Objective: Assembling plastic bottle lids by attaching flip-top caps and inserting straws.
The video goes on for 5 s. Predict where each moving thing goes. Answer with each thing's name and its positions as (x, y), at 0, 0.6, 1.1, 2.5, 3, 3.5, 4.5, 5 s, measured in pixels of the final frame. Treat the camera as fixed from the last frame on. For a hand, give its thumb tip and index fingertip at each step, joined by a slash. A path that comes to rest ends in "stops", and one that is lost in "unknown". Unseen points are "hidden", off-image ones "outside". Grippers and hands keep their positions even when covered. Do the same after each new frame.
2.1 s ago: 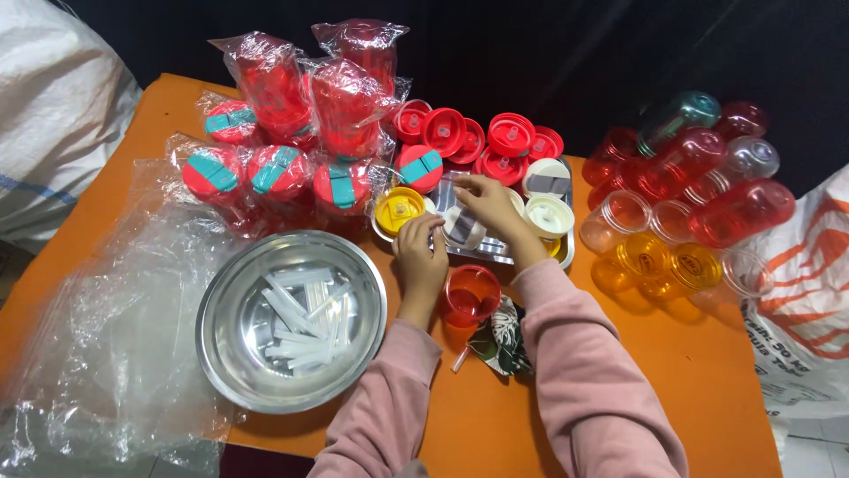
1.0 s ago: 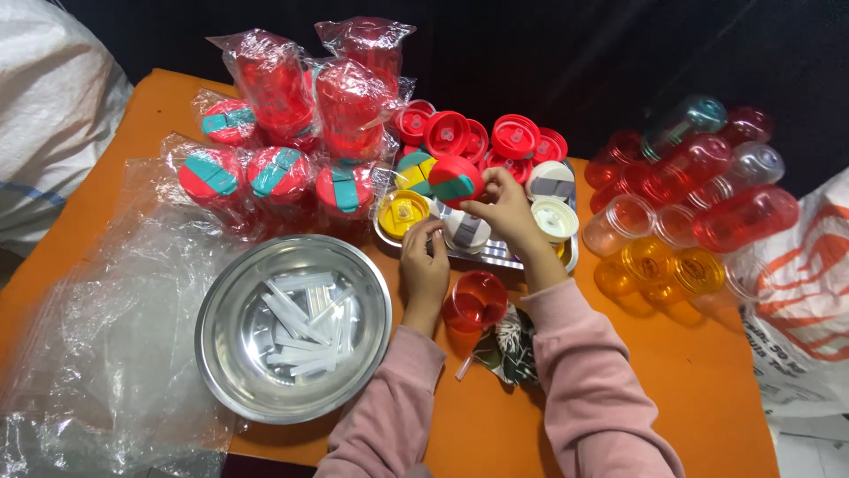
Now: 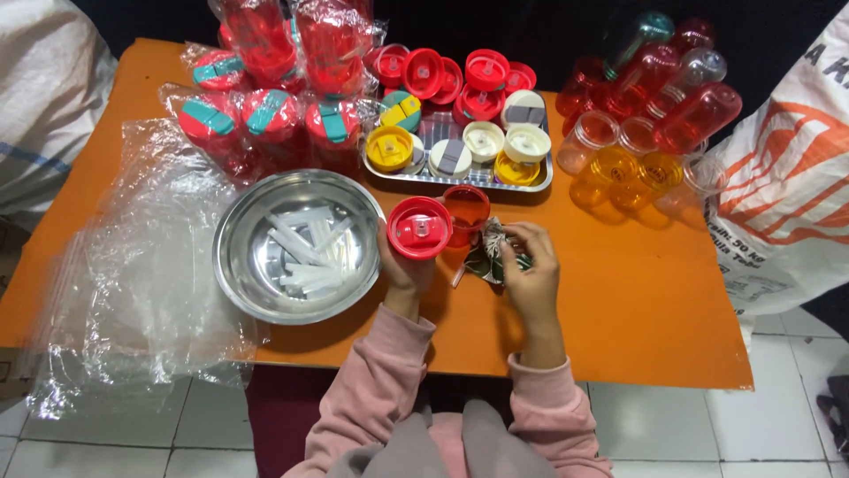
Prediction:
red lid with teal flip cap: (419, 227) (429, 234) (429, 233) (448, 242) (424, 233) (428, 233) (442, 244) (421, 234)
green and white patterned cloth: (494, 255) (506, 248) (519, 268) (466, 218) (450, 245) (444, 253) (461, 233) (445, 251)
left hand: (378, 214)/(404, 203) (385, 219)/(421, 208) (382, 219)/(423, 208) (419, 232)/(447, 210) (387, 229)/(412, 202) (389, 229)/(413, 202) (405, 226)/(449, 209) (376, 224)/(405, 207)
right hand: (500, 244)/(502, 231) (513, 249)/(523, 259) (510, 246)/(527, 249) (465, 237)/(458, 235) (437, 260)/(441, 250) (436, 258)/(430, 257) (459, 248)/(449, 234) (443, 266)/(437, 255)

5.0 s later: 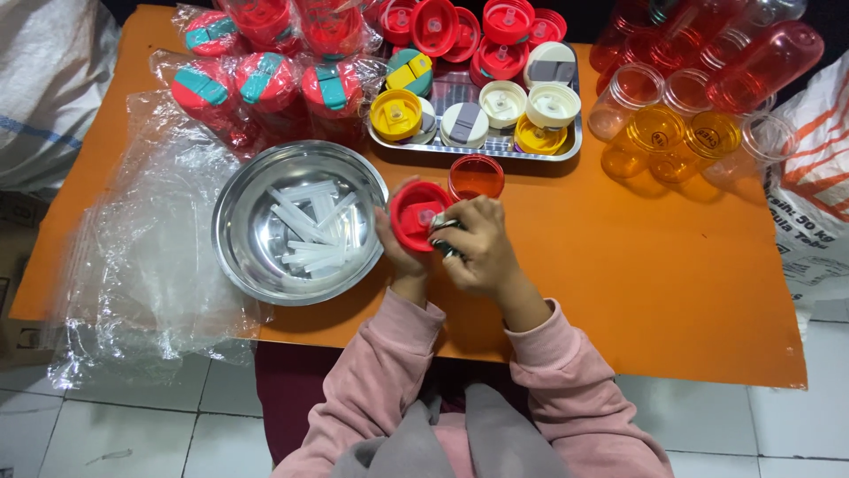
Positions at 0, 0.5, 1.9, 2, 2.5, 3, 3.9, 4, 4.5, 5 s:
red lid with teal flip cap: (421, 216) (415, 215) (433, 203) (429, 207) (430, 207) (441, 182) (427, 157) (432, 160) (443, 178) (444, 191)
green and white patterned cloth: (444, 235) (437, 243) (446, 242) (439, 245) (446, 241) (457, 225) (435, 198) (437, 203) (454, 207) (476, 184)
left hand: (372, 206)/(403, 187) (371, 213)/(399, 182) (391, 213)/(414, 166) (376, 202)/(427, 172) (383, 211)/(419, 170) (412, 204)/(417, 146) (380, 157)/(404, 126) (383, 165)/(405, 128) (397, 171)/(432, 144) (394, 171)/(430, 146)
right hand: (441, 252)/(436, 240) (427, 243)/(428, 229) (430, 244)/(439, 233) (430, 247)/(434, 235) (434, 240)/(441, 232) (440, 224)/(450, 217) (445, 216)/(433, 193) (445, 222)/(431, 196) (471, 225)/(457, 207) (483, 200)/(472, 187)

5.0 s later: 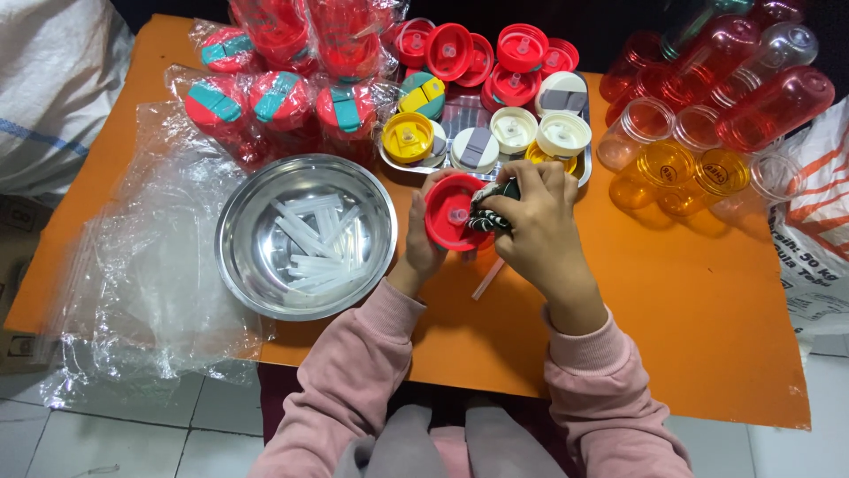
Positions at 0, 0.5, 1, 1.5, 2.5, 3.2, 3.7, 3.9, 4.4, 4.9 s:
red lid with teal flip cap: (459, 212) (454, 203) (457, 210) (457, 213) (442, 208) (443, 208) (450, 201) (455, 204) (447, 191) (451, 195)
green and white patterned cloth: (492, 207) (457, 236) (461, 222) (489, 206) (476, 216) (471, 233) (467, 228) (468, 236) (525, 196) (471, 226)
left hand: (410, 190)/(446, 166) (413, 199)/(449, 169) (424, 205)/(458, 175) (428, 218)/(453, 175) (408, 219)/(438, 172) (406, 207)/(445, 170) (418, 216)/(447, 162) (413, 211)/(454, 160) (416, 202)/(429, 145) (445, 232)/(451, 169)
right hand: (499, 224)/(488, 210) (464, 255)/(460, 238) (466, 240)/(452, 214) (484, 218)/(494, 224) (466, 207)/(473, 208) (469, 234)/(472, 227) (467, 241)/(471, 233) (467, 250)/(466, 240) (546, 189)/(548, 162) (475, 217)/(455, 199)

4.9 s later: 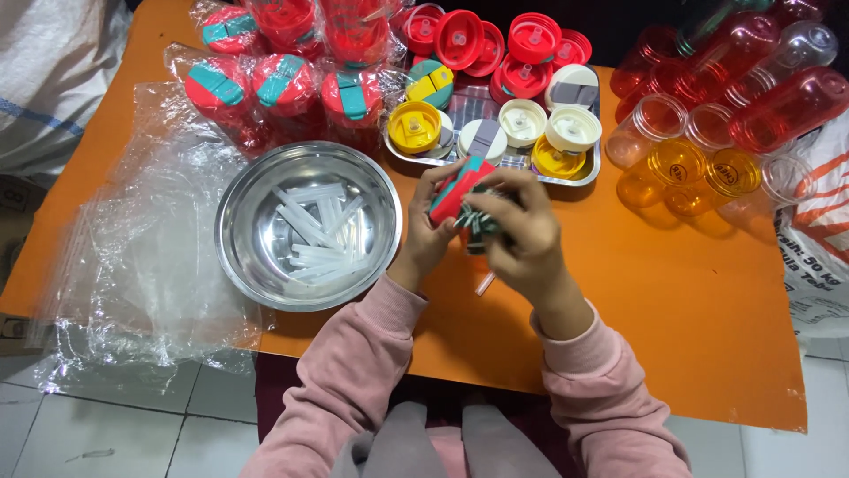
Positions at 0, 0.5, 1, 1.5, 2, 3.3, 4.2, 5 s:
red lid with teal flip cap: (459, 190) (445, 200) (441, 203) (462, 180) (451, 194) (482, 208) (476, 205) (468, 208)
green and white patterned cloth: (479, 223) (482, 213) (477, 213) (509, 198) (492, 207) (504, 224) (513, 214) (518, 214)
left hand: (452, 228)/(459, 163) (436, 220)/(457, 172) (422, 220)/(455, 166) (437, 207)/(443, 143) (437, 211)/(442, 152) (464, 238)/(487, 164) (493, 245)/(484, 168) (436, 210)/(478, 183)
right hand: (484, 214)/(464, 195) (495, 210)/(462, 192) (489, 209)/(459, 190) (506, 180)/(497, 164) (501, 198)/(475, 181) (512, 218)/(491, 201) (519, 205)/(499, 190) (506, 199)/(500, 176)

